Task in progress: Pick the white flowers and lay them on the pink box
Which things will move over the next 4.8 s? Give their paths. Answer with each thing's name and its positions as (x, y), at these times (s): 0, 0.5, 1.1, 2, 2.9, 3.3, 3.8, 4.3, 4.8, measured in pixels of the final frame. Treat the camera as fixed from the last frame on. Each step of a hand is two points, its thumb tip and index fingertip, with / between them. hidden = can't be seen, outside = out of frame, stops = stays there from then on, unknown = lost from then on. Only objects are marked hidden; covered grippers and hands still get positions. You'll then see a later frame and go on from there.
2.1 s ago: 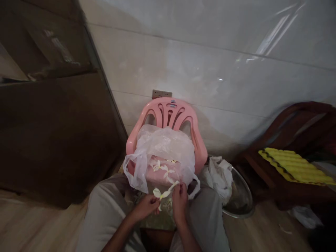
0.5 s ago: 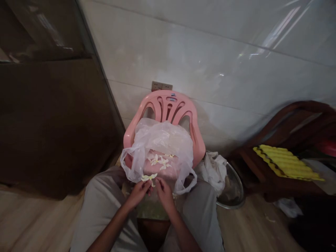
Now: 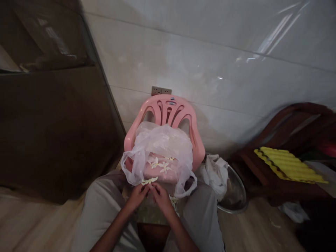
white flower sprig: (149, 181) (151, 183) (151, 185) (153, 187) (157, 191) (156, 192) (154, 193) (150, 182) (151, 183)
left hand: (151, 184)/(151, 189) (153, 185)/(153, 190) (154, 188)/(153, 195) (154, 189)/(149, 197) (156, 194)/(153, 202) (156, 196)/(152, 202) (155, 197)/(152, 204) (151, 184)/(149, 191) (152, 186)/(152, 190)
right hand: (151, 186)/(149, 186) (152, 186)/(153, 189) (154, 188)/(151, 193) (165, 178)/(167, 183) (175, 176)/(174, 181) (176, 176)/(175, 180) (188, 175)/(185, 179) (160, 179)/(159, 178) (152, 185)/(152, 189)

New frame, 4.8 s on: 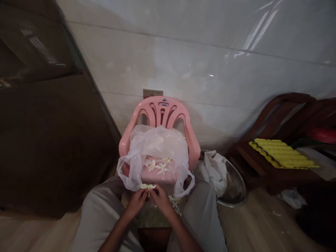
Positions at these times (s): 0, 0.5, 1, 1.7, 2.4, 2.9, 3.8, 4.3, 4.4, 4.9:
white flower sprig: (149, 187) (148, 187) (149, 187) (151, 186) (144, 183) (144, 182) (144, 182) (146, 186) (146, 186) (157, 190)
left hand: (149, 189)/(151, 193) (149, 190)/(150, 192) (149, 195)/(152, 194) (147, 197)/(152, 195) (148, 187)/(150, 191) (148, 186)/(151, 186) (147, 186)/(151, 187) (150, 190)/(151, 195) (150, 190)/(150, 195) (158, 194)/(158, 201)
right hand: (150, 189)/(150, 192) (150, 191)/(149, 192) (153, 194)/(149, 196) (151, 195)/(149, 196) (149, 194)/(144, 194) (148, 189)/(147, 197) (148, 188)/(147, 199) (150, 191)/(150, 198) (150, 191)/(151, 197) (172, 179)/(171, 183)

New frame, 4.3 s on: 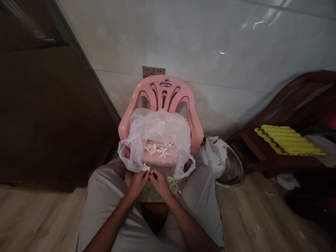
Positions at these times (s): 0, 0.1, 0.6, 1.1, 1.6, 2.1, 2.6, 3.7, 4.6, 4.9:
white flower sprig: (146, 168) (146, 169) (157, 172) (155, 180) (148, 167) (144, 166) (144, 166) (147, 167) (153, 172) (153, 172)
left hand: (150, 172)/(151, 176) (150, 172)/(151, 177) (158, 176)/(158, 182) (158, 183)/(154, 189) (152, 172)/(152, 174) (149, 169)/(149, 170) (150, 169)/(149, 172) (151, 171)/(152, 173) (154, 175)/(154, 180) (153, 175)/(153, 181)
right hand: (150, 173)/(150, 178) (151, 172)/(151, 178) (172, 162)/(171, 166) unknown

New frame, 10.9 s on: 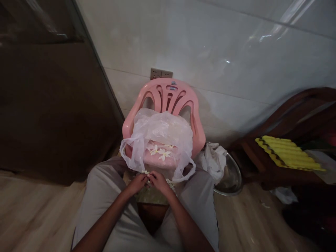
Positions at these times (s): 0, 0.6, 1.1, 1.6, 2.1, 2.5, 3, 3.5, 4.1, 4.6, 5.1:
white flower sprig: (147, 173) (146, 172) (146, 171) (148, 176) (149, 169) (149, 167) (153, 172) (146, 170) (147, 165) (131, 161) (149, 168)
single white flower: hidden hidden hidden hidden hidden hidden hidden hidden (159, 166) (162, 161) (164, 156)
left hand: (151, 177)/(151, 183) (152, 176)/(151, 182) (150, 177)/(150, 181) (149, 179)/(150, 182) (151, 175)/(151, 178) (149, 170)/(148, 176) (154, 176)/(149, 182) (150, 173)/(148, 178) (146, 168)/(148, 169) (137, 163)/(139, 163) (151, 176)/(153, 180)
right hand: (148, 175)/(149, 180) (148, 174)/(149, 179) (149, 176)/(148, 180) (151, 179)/(150, 181) (154, 172)/(153, 176) (161, 167)/(161, 172) (178, 165)/(176, 173) (148, 173)/(147, 177) (162, 167)/(161, 171) unknown

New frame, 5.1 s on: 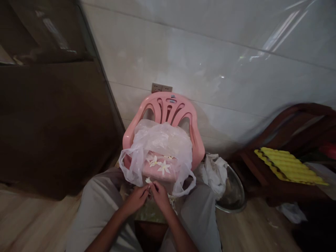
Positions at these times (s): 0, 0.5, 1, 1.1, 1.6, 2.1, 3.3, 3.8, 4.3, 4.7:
white flower sprig: (149, 181) (149, 180) (149, 179) (149, 179) (147, 184) (146, 189) stops
left hand: (151, 190)/(152, 194) (151, 186)/(155, 188) (150, 185)/(154, 185) (150, 185)/(154, 185) (148, 191)/(152, 194) (146, 198)/(150, 196) (146, 199)/(150, 197) stops
right hand: (150, 184)/(149, 191) (151, 183)/(149, 188) (151, 182)/(150, 188) (151, 182)/(150, 188) (149, 187)/(147, 194) (148, 192)/(146, 197) (148, 193)/(145, 198) (147, 195)/(145, 200) stops

